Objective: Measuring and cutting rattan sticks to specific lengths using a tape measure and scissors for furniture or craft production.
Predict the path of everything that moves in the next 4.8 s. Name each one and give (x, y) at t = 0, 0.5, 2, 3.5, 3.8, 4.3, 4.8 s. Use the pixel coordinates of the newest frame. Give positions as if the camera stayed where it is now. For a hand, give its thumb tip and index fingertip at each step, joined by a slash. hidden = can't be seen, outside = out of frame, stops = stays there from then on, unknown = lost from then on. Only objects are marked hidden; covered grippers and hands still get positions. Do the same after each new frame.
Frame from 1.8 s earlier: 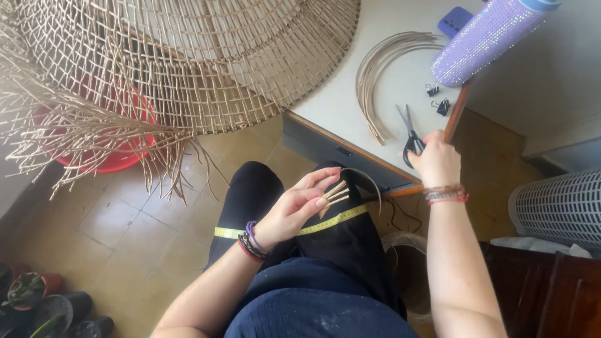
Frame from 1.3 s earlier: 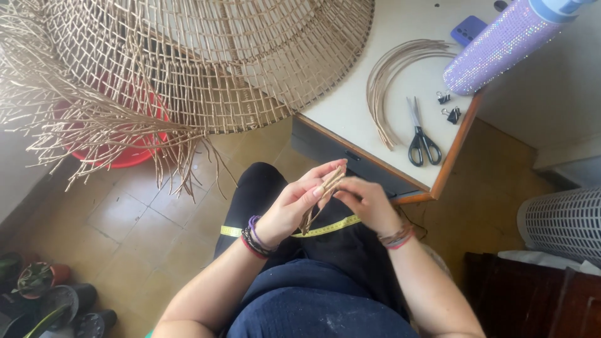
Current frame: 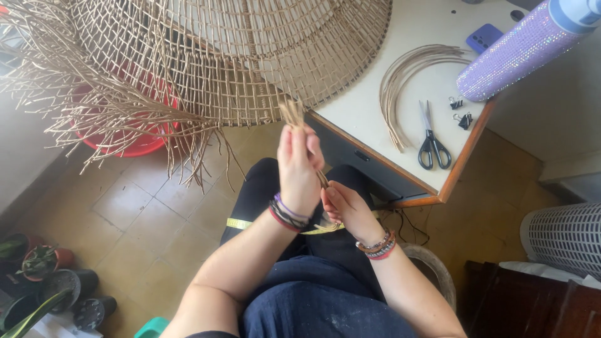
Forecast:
black-handled scissors: (430, 137) (430, 137) (418, 204) (435, 141) stops
thick bundle of cut rattan sticks: (308, 155) (289, 184) (322, 187) (341, 195) (326, 193) (324, 177) (316, 164)
long rattan strand: (325, 182) (355, 214) (387, 171) (388, 185) (370, 177) (331, 177) (327, 187)
left hand: (295, 128)/(308, 133) (225, 131)/(240, 125) (335, 183)/(336, 197) (348, 192)/(350, 211) (337, 173)/(343, 196) (320, 160)/(334, 160) (294, 124)/(311, 131)
right hand: (328, 185)/(323, 204) (366, 218)/(368, 234) (404, 232)/(399, 210) (432, 158)/(443, 152) (383, 177)/(366, 193) (337, 197)/(335, 206) (329, 193)/(321, 208)

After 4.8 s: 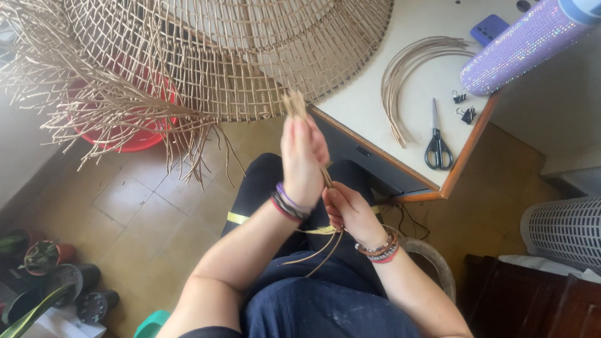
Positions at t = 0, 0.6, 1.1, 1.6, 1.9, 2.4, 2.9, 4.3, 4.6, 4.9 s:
black-handled scissors: (437, 136) (437, 136) (437, 136) (449, 133) (396, 210) (381, 204) (394, 191) (436, 138) stops
thick bundle of cut rattan sticks: (317, 160) (306, 211) (335, 207) (325, 186) (323, 186) (334, 206) (344, 203) (333, 169) (325, 165) (297, 152)
long rattan strand: (329, 183) (358, 227) (399, 190) (392, 165) (399, 167) (403, 192) (381, 184) (340, 183) (335, 192) (342, 194)
left hand: (295, 119)/(312, 126) (278, 149)/(244, 122) (362, 206)/(357, 210) (341, 181)/(340, 195) (337, 179)/(339, 196) (347, 205)/(339, 214) (353, 202)/(350, 218) (332, 161)/(346, 167) (318, 134)/(332, 143) (233, 90)/(252, 92)
right hand: (330, 188)/(323, 204) (362, 227)/(362, 236) (408, 162)/(413, 158) (433, 158)/(447, 143) (396, 248)/(386, 223) (374, 238)/(373, 221) (383, 206)/(381, 200) (345, 186)/(338, 192) (328, 187)/(321, 182) (347, 204)/(346, 217)

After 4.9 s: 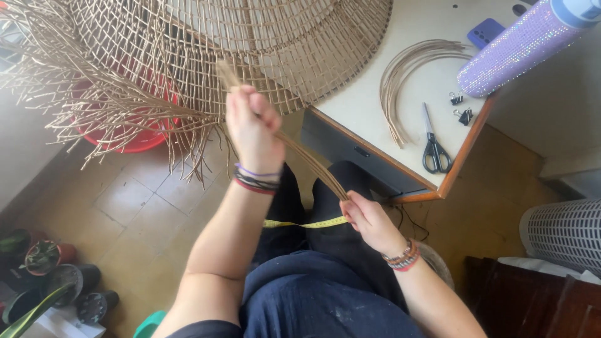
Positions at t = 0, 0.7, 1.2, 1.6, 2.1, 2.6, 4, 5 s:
black-handled scissors: (432, 140) (432, 140) (425, 142) (392, 201) (375, 195) (385, 185) (433, 136) (433, 136)
yellow tape measure: (305, 225) (305, 225) (305, 225) (305, 225) (305, 225) (305, 225) (305, 225) (311, 213)
thick bundle of cut rattan sticks: (296, 150) (311, 217) (335, 179) (319, 179) (328, 199) (337, 193) (362, 141) (393, 77)
long rattan strand: (340, 192) (412, 250) (408, 172) (393, 162) (399, 184) (392, 172) (446, 177) (352, 178)
left hand: (234, 88)/(252, 91) (372, 220)/(365, 202) (348, 178)/(343, 191) (332, 168)/(333, 186) (350, 192)/(337, 210) (350, 192)/(346, 210) (336, 159)/(340, 150) (263, 232)/(256, 219)
right hand: (345, 202)/(344, 215) (369, 207)/(368, 218) (427, 163)/(440, 154) (391, 236)/(386, 208) (363, 221)/(365, 204) (372, 202)/(370, 198) (456, 151)/(449, 142) (359, 191)/(351, 200)

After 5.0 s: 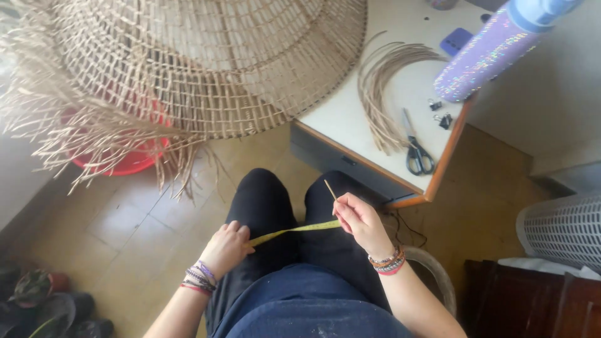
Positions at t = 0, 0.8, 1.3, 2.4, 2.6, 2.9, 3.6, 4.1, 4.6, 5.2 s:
yellow tape measure: (293, 230) (276, 247) (264, 230) (283, 213) (281, 213) (277, 213) (278, 189) (297, 194) (303, 196) (285, 213)
long rattan strand: (332, 192) (341, 224) (304, 220) (323, 216) (324, 216) (316, 216) (302, 191) (299, 199) (299, 203) (279, 229)
left hand: (252, 253)/(244, 240) (226, 234)/(220, 232) (293, 213)/(290, 202) (306, 201)/(306, 183) (311, 204)/(308, 184) (312, 200)/(306, 188) (199, 157)/(194, 153) (185, 173)/(179, 170) (179, 177)/(175, 176) (348, 238)/(347, 226)
right hand: (340, 205)/(333, 214) (349, 241)/(353, 234) (304, 220)/(302, 229) (325, 217)/(325, 220) (321, 215)/(319, 216) (316, 216)/(312, 217) (376, 215)/(369, 217) (396, 221)/(391, 222) (402, 224)/(392, 225) (357, 232)/(352, 231)

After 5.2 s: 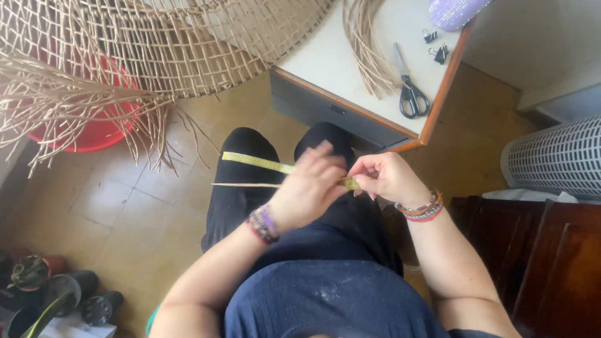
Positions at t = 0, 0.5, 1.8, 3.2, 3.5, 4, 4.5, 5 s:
black-handled scissors: (407, 83) (407, 83) (439, 107) (385, 123) (413, 93) (407, 91) stops
yellow tape measure: (277, 166) (321, 134) stops
long rattan strand: (272, 186) (260, 181) (350, 139) (356, 158) (372, 161) (347, 133) (308, 163) (308, 168)
thin bunch of cut rattan sticks: hidden hidden hidden (318, 169) (334, 180) (302, 165) (305, 152) (244, 145)
left hand: (346, 188)/(344, 176) (325, 185)/(317, 187) (315, 149)/(324, 159) (321, 171)/(316, 194) (336, 185)/(327, 206) (311, 144)/(320, 151) (315, 152)/(315, 149) (137, 113)/(143, 101)
right hand: (355, 181)/(349, 180) (359, 171)/(348, 166) (409, 129)/(419, 113) (371, 160)/(375, 135) (410, 112)/(419, 106) (352, 149)/(338, 161) (313, 166)/(307, 188) (356, 176)/(347, 184)

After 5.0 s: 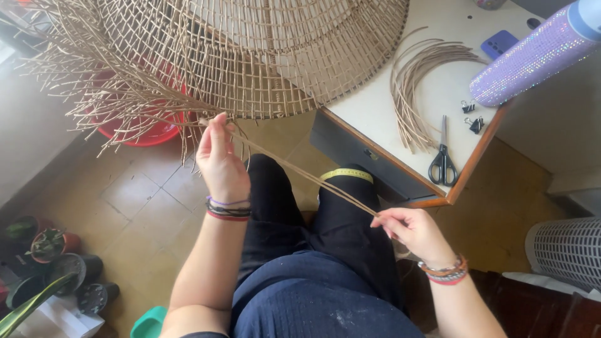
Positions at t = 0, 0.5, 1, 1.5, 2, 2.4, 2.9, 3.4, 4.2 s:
black-handled scissors: (443, 151) (443, 151) (444, 149) (497, 188) (402, 207) (400, 215) (449, 148) stops
long rattan strand: (347, 197) (395, 230) (441, 201) (430, 186) (430, 197) (420, 202) (426, 196) (394, 192) (372, 172)
thin bunch of cut rattan sticks: (291, 166) (310, 203) (330, 214) (333, 197) (340, 205) (366, 220) (369, 204) (360, 178) (362, 168)
left hand: (214, 122)/(221, 114) (396, 253)/(398, 198) (382, 206)/(378, 221) (363, 189)/(365, 207) (365, 203)/(362, 228) (368, 228)/(361, 247) (370, 213)/(371, 230) (364, 183)/(377, 196) (371, 176)/(385, 178)
right hand: (384, 216)/(374, 223) (385, 229)/(390, 236) (435, 169)/(451, 170) (445, 215)/(456, 191) (382, 240)/(380, 216) (389, 244)/(385, 242) (445, 164)/(456, 156) (401, 195)/(385, 212) (367, 184)/(361, 184)

